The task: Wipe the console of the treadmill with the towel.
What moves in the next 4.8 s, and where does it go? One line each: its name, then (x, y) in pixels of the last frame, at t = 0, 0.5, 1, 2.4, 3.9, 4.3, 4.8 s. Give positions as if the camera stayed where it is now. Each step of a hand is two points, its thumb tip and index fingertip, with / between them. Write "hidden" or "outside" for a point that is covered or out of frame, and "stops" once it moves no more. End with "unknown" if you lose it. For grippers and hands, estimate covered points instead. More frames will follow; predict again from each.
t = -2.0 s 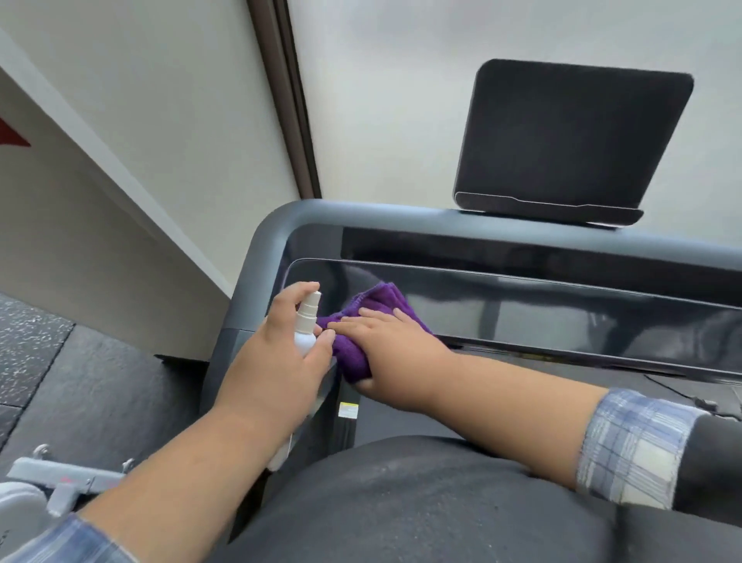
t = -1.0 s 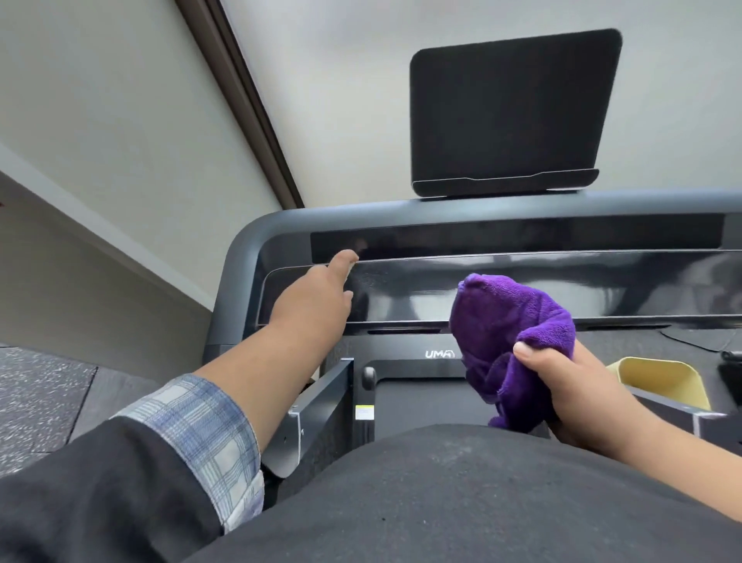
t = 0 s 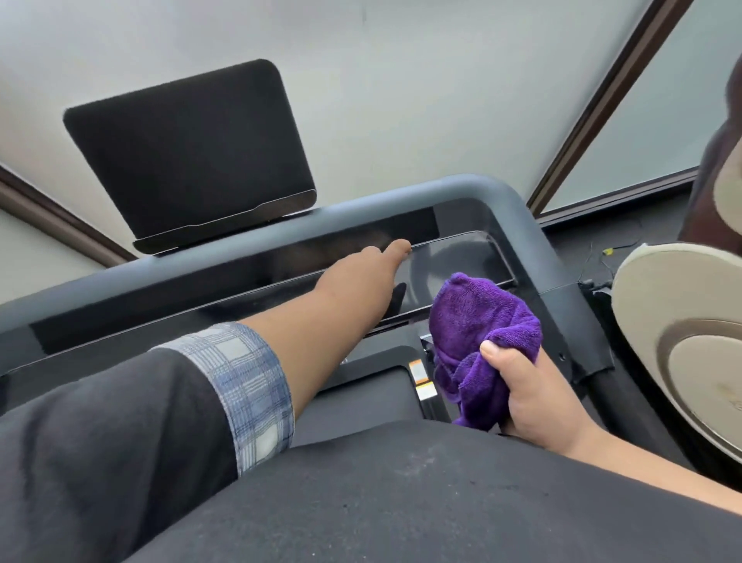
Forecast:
purple towel: (478, 339) (512, 237) (459, 250) (452, 253) (322, 290) (217, 320) (140, 346)
small white spray bottle: hidden (375, 276) (324, 327) (345, 342) (244, 380) (102, 439) outside
left hand: (388, 276)/(400, 244) (388, 283)/(366, 225) (352, 339)/(334, 287) (370, 354)/(361, 302) (275, 381)/(251, 336) (141, 432)/(104, 391) (23, 490)/outside
right hand: (482, 346)/(471, 321) (482, 277)/(507, 206) (429, 306)/(426, 244) (412, 314)/(415, 252) (288, 378)/(275, 289) (170, 401)/(176, 320) (114, 426)/(111, 346)

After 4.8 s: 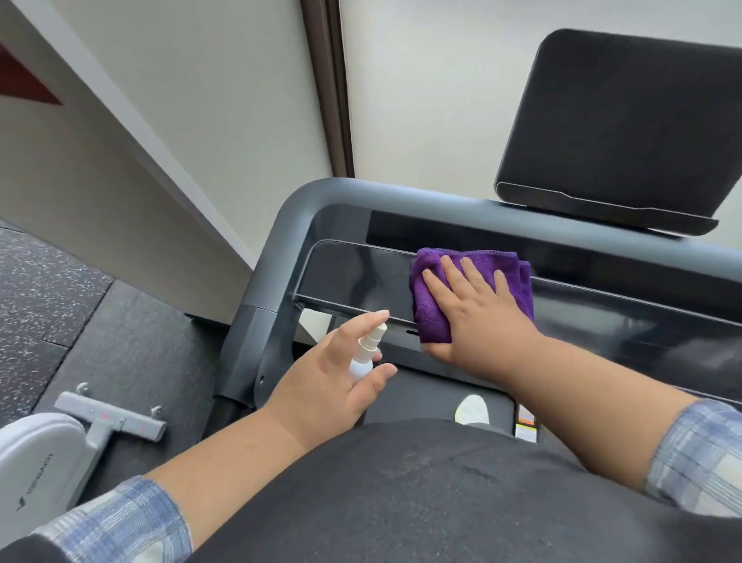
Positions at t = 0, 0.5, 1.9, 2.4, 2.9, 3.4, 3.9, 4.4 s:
purple towel: (470, 284) (376, 259) (369, 284) (369, 288) (379, 289) (329, 193) (291, 221) (254, 340)
small white spray bottle: (363, 358) (302, 358) (281, 354) (284, 364) (287, 376) (278, 404) (263, 433) (268, 430)
left hand: (390, 371)/(385, 314) (331, 364)/(317, 312) (310, 356)/(294, 302) (313, 366)/(296, 311) (317, 378)/(296, 323) (310, 401)/(281, 351) (292, 425)/(261, 379) (291, 413)/(259, 371)
right hand: (419, 343)/(428, 266) (319, 307)/(332, 247) (343, 349)/(326, 290) (335, 352)/(325, 289) (340, 345)/(333, 285) (312, 203)/(311, 162) (272, 253)/(267, 221) (251, 410)/(203, 385)

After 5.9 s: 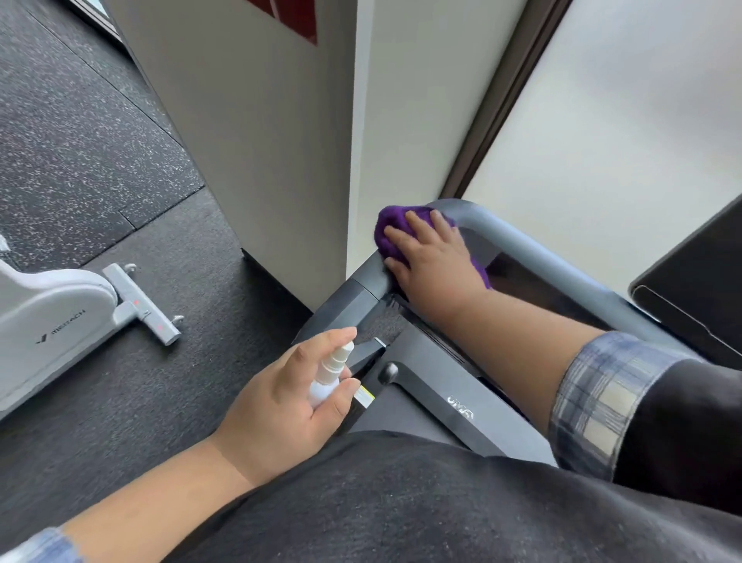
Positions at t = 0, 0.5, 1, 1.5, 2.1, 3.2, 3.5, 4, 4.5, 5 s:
purple towel: (415, 234) (419, 232) (533, 255) (527, 286) (498, 325) (438, 213) (355, 285) (399, 235) (374, 260) (446, 205)
small white spray bottle: (327, 381) (342, 370) (428, 379) (426, 236) (405, 229) (287, 347) (292, 356) (317, 356) (312, 359) (350, 339)
left hand: (354, 384)/(352, 328) (366, 377)/(371, 321) (449, 398)/(469, 339) (425, 243)/(438, 207) (396, 235)/(407, 215) (300, 358)/(289, 293) (320, 357)/(295, 291) (342, 358)/(325, 299) (334, 359)/(321, 301) (371, 344)/(365, 284)
right hand: (387, 257)/(389, 228) (403, 264)/(406, 222) (500, 284)/(529, 245) (522, 307)/(533, 276) (467, 354)/(488, 306) (421, 230)/(427, 201) (340, 316)/(331, 288) (388, 247)/(386, 225) (355, 280)/(355, 263) (434, 221)/(436, 196)

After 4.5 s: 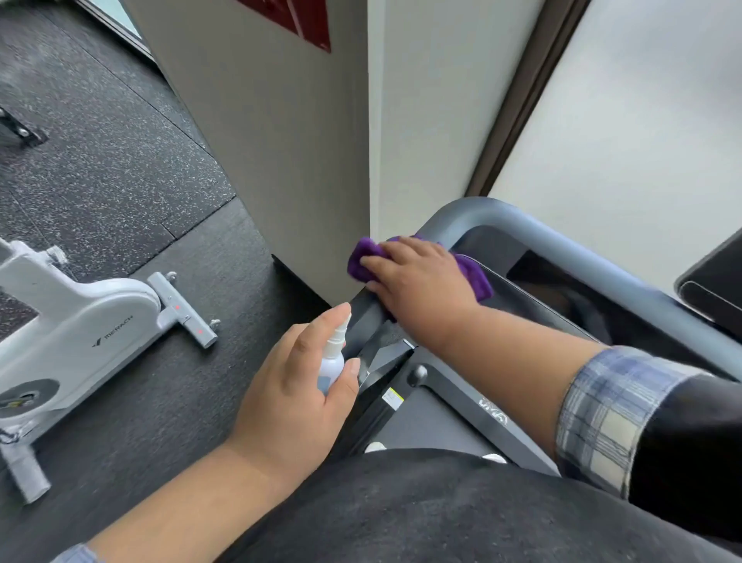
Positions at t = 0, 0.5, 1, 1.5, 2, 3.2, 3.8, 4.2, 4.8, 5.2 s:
purple towel: (394, 262) (467, 203) (555, 237) (633, 299) outside outside (719, 370) (541, 258) (576, 278) (525, 266)
small white spray bottle: (332, 362) (368, 342) (436, 319) (531, 344) (609, 382) outside (695, 392) (562, 323) (548, 314) (520, 287)
left hand: (353, 363)/(339, 305) (389, 348)/(382, 288) (453, 334)/(466, 270) (538, 369)/(584, 311) (608, 403)/(665, 352) outside (707, 412)/outside (576, 338)/(604, 285) (560, 328)/(596, 281) (533, 302)/(557, 252)
right hand: (375, 283)/(375, 265) (455, 220)/(457, 194) (541, 248)/(555, 224) (611, 302)/(629, 272) outside outside (671, 372)/(713, 336) (498, 281)/(520, 227) (532, 299)/(554, 243) (467, 290)/(469, 242)

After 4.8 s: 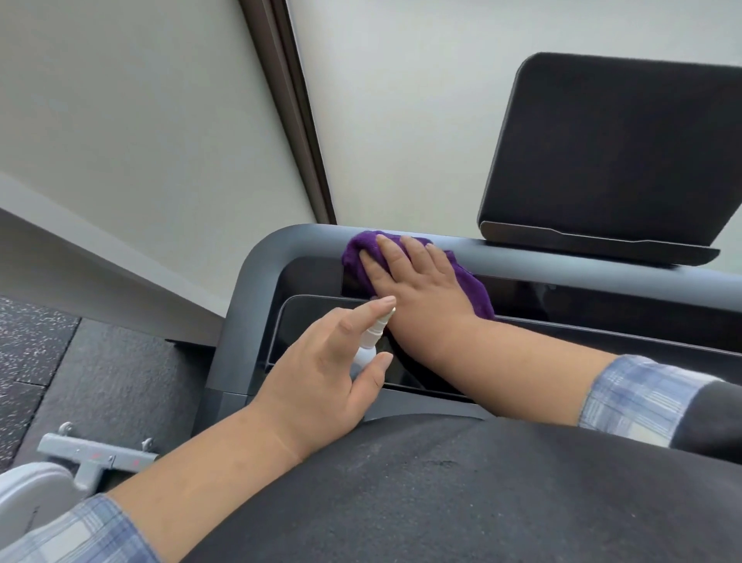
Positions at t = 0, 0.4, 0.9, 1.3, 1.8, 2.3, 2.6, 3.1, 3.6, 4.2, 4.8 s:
purple towel: (400, 265) (355, 274) (521, 300) (586, 289) outside (729, 396) (714, 391) (577, 378) (526, 377) (574, 374) outside
small white spray bottle: (365, 351) (325, 340) (461, 304) (584, 350) (736, 342) hidden hidden hidden hidden hidden (632, 295)
left hand: (384, 354)/(387, 295) (347, 345)/(341, 286) (481, 314)/(486, 253) (598, 366)/(628, 307) outside (725, 305)/outside (699, 310)/(730, 269) (511, 286)/(522, 240) (388, 266)/(395, 224) (613, 280)/(661, 244) (638, 301)/(671, 245)
right hand: (376, 303)/(364, 243) (315, 329)/(293, 281) (449, 320)/(437, 273) (571, 310)/(577, 266) (735, 364)/outside (703, 423)/(690, 379) (701, 424)/(693, 381) (581, 407)/(569, 367) (532, 399)/(516, 361) (566, 391)/(555, 357) outside

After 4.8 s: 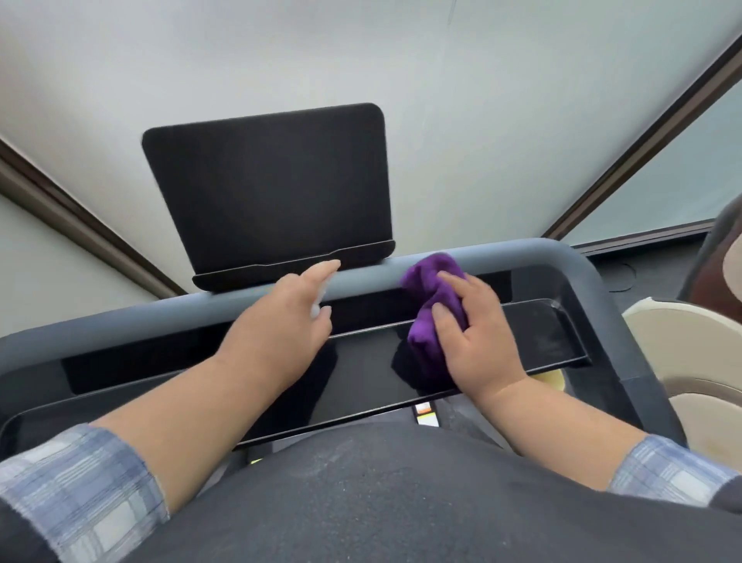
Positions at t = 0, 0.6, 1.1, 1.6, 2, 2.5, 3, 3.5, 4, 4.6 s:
purple towel: (432, 308) (447, 270) (396, 292) (275, 314) (258, 318) (127, 341) (46, 358) (128, 330) (71, 355) (273, 311)
small white spray bottle: (317, 305) (354, 331) (309, 353) (214, 393) (137, 420) (68, 460) (14, 498) (31, 481) (5, 503) (186, 424)
left hand: (325, 308)/(329, 255) (364, 337)/(364, 280) (322, 358)/(313, 303) (234, 391)/(213, 338) (161, 417)/(129, 364) (98, 454)/(61, 398) (43, 490)/(17, 429) (64, 473)/(28, 417) (49, 493)/(21, 430) (209, 431)/(223, 367)
right hand: (438, 306)/(436, 277) (421, 292)/(444, 239) (379, 330)/(400, 259) (245, 364)/(249, 290) (233, 366)/(240, 295) (122, 383)/(120, 316) (22, 402)/(6, 340) (102, 371)/(115, 299) (50, 393)/(33, 331) (259, 336)/(268, 283)

